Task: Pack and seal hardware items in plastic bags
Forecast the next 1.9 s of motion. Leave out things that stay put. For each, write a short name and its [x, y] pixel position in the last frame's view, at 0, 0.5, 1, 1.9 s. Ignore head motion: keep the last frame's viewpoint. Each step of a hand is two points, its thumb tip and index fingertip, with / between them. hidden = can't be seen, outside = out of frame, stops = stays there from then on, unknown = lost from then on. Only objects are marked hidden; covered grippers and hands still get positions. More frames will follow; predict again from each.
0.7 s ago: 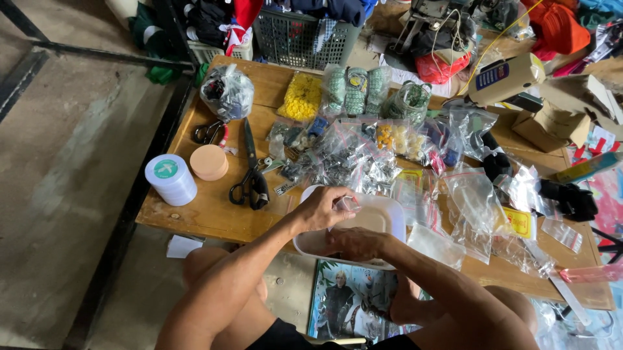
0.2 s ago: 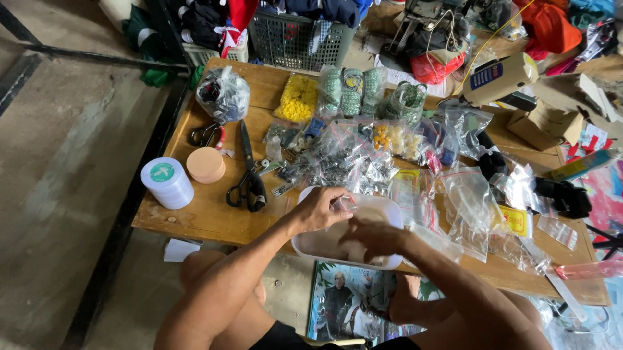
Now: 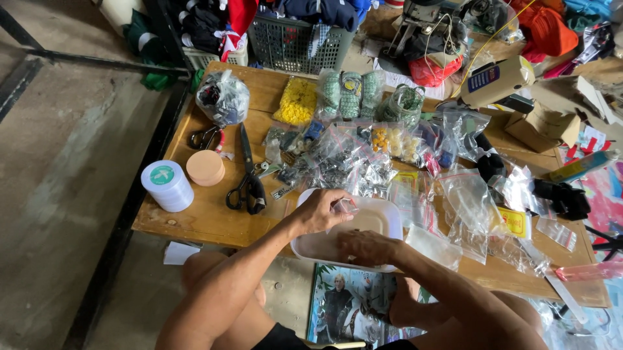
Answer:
right hand: [350, 263]/[338, 262] [371, 260]/[347, 234] [361, 250]/[344, 224] [360, 223]/[359, 224]

